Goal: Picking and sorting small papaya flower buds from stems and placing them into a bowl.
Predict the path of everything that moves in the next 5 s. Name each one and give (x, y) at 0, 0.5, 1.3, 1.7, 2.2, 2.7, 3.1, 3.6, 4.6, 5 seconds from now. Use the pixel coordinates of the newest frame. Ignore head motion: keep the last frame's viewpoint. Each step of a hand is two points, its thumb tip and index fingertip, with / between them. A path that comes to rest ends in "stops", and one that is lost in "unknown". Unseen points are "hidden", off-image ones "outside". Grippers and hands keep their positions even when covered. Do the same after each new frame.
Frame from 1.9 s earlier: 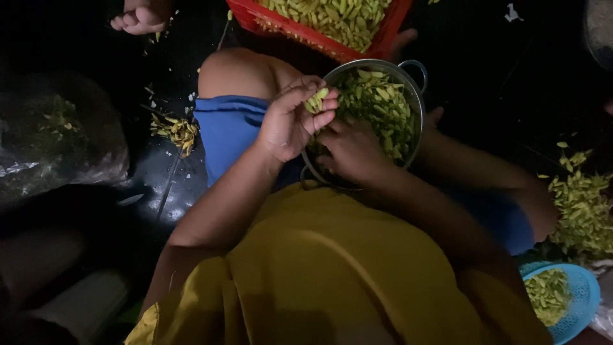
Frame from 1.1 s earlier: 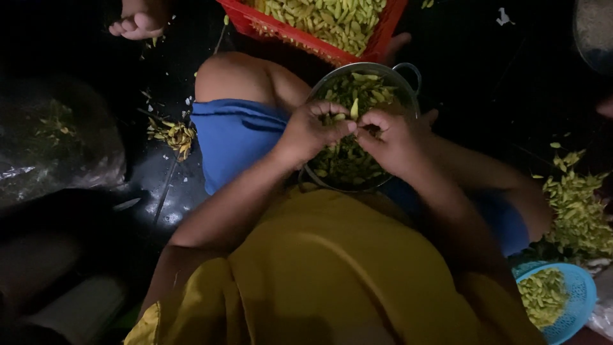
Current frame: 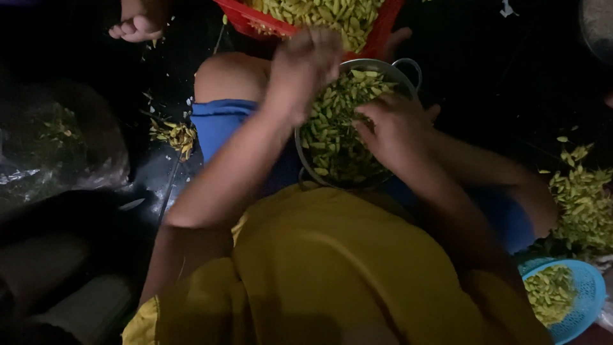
handful of pale green buds: hidden hidden (304, 102) (306, 112) (310, 109) (322, 107) (327, 112) (333, 119) hidden hidden
left hand: (330, 44)/(337, 53) (372, 42)/(377, 20) (312, 85)/(320, 81) (309, 84)/(323, 93) (331, 113)/(321, 95) (321, 100)/(323, 101) (318, 103)/(323, 99) (341, 126)/(339, 116) (335, 87)/(336, 64) (357, 125)/(350, 110)
right hand: (359, 124)/(362, 110) (334, 139)/(339, 142) (316, 136)/(325, 129) (339, 102)/(331, 91) (334, 111)/(338, 101) (343, 115)/(340, 116) (332, 125)/(332, 118) (353, 105)/(354, 115) (350, 117)/(350, 113) (361, 105)/(362, 105)

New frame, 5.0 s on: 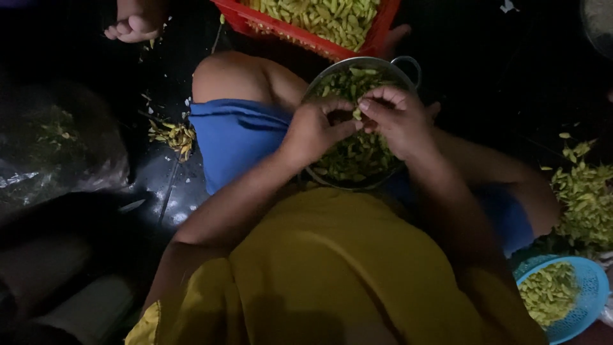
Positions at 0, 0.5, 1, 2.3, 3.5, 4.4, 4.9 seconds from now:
left hand: (359, 124)/(352, 107) (344, 106)/(349, 109) (329, 93)/(337, 88) (355, 38)/(351, 5) (311, 81)/(320, 75) (345, 109)/(341, 99) (323, 41)/(322, 37)
right hand: (363, 103)/(364, 102) (363, 106)/(365, 106) (360, 113)/(362, 113) (366, 139)/(371, 132) (327, 137)/(327, 137) (351, 109)/(350, 102) (345, 122)/(337, 113)

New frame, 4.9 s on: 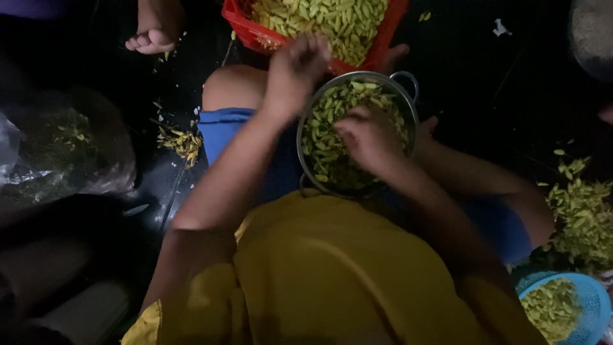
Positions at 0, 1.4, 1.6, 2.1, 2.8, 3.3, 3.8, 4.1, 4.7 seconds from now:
left hand: (326, 60)/(325, 56) (346, 122)/(339, 123) (352, 127)/(345, 121) (350, 124)/(346, 118) (346, 118)/(344, 112) (348, 122)/(341, 115) (338, 69)/(333, 71) (355, 29)/outside (355, 126)/(351, 109)
right hand: (347, 136)/(339, 127) (360, 114)/(368, 105) (353, 128)/(362, 115) (365, 118)/(368, 115) (355, 119)/(357, 116) (358, 119)/(359, 105) (371, 116)/(367, 107) (366, 106)/(357, 87) (359, 119)/(360, 115)

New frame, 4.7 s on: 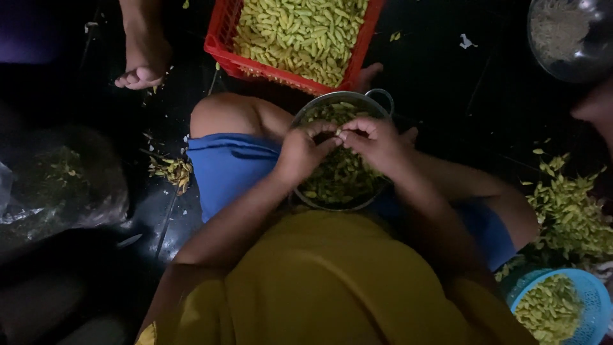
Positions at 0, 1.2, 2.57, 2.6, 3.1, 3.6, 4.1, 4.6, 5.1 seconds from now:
handful of pale green buds: (335, 134) (320, 130) (326, 127) (326, 129) (324, 135) (324, 133) (327, 131) (325, 131) hidden
left hand: (342, 142)/(337, 127) (331, 128)/(329, 125) (322, 120)/(324, 118) (323, 122)/(324, 120) (339, 137)/(334, 134) (327, 125)/(327, 118) (339, 132)/(335, 128) (334, 127)/(330, 124) (337, 123)/(334, 121)
right hand: (346, 135)/(347, 130) (362, 125)/(356, 116) (346, 137)/(351, 128) (346, 138)/(350, 129) (343, 131)/(348, 128) (356, 135)/(356, 132) (351, 134)/(351, 130) (345, 145)/(343, 135) (344, 136)/(342, 118)

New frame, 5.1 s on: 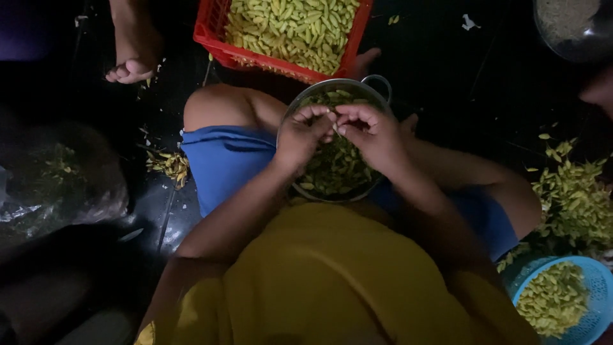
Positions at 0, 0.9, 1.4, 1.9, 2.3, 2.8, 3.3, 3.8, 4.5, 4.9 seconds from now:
handful of pale green buds: hidden hidden hidden (298, 121) (316, 129) hidden hidden hidden hidden hidden
left hand: (332, 114)/(329, 113) (311, 114)/(312, 110) (331, 139)/(331, 130) (290, 108)/(307, 98) (300, 107)/(321, 105) (314, 4)/outside (293, 116)/(292, 101) (294, 110)/(284, 102) (286, 114)/(287, 102) (314, 133)/(300, 114)
right hand: (340, 128)/(338, 110) (338, 140)/(339, 133) (339, 130)/(339, 135) (325, 126)/(330, 122) (343, 120)/(340, 112) (374, 141)/(386, 139) (348, 149)/(372, 123) (322, 142)/(328, 122) (348, 120)/(344, 111) (326, 108)/(330, 103)

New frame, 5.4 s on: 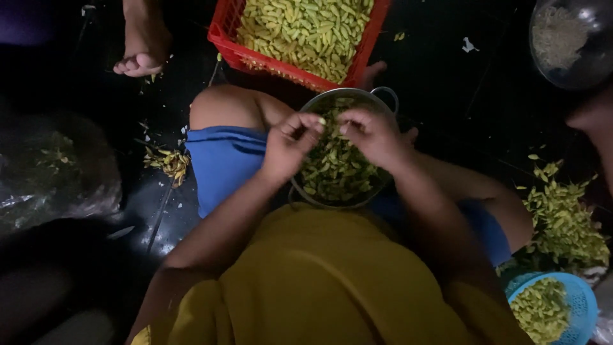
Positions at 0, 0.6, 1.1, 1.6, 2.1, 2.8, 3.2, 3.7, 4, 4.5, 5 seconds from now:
handful of pale green buds: (320, 122) (324, 139) (305, 129) (319, 141) (318, 139) (316, 136) (319, 141) (313, 135) (318, 142) (315, 143) (329, 147)
left hand: (321, 130)/(321, 121) (341, 145)/(333, 136) (303, 124)/(316, 113) (340, 150)/(334, 138) (328, 143)/(328, 144) (336, 144)/(332, 138) (334, 151)/(335, 138) (326, 144)/(327, 131) (335, 143)/(334, 143) (321, 135)/(322, 132) (343, 154)/(340, 144)
right hand: (342, 125)/(342, 121) (343, 134)/(342, 135) (331, 155)/(322, 151) (345, 136)/(344, 135) (353, 125)/(349, 122) (354, 132)/(348, 126) (349, 129)/(349, 134) (340, 153)/(337, 151) (351, 130)/(351, 129) (351, 152)/(346, 141) (353, 135)/(352, 139)

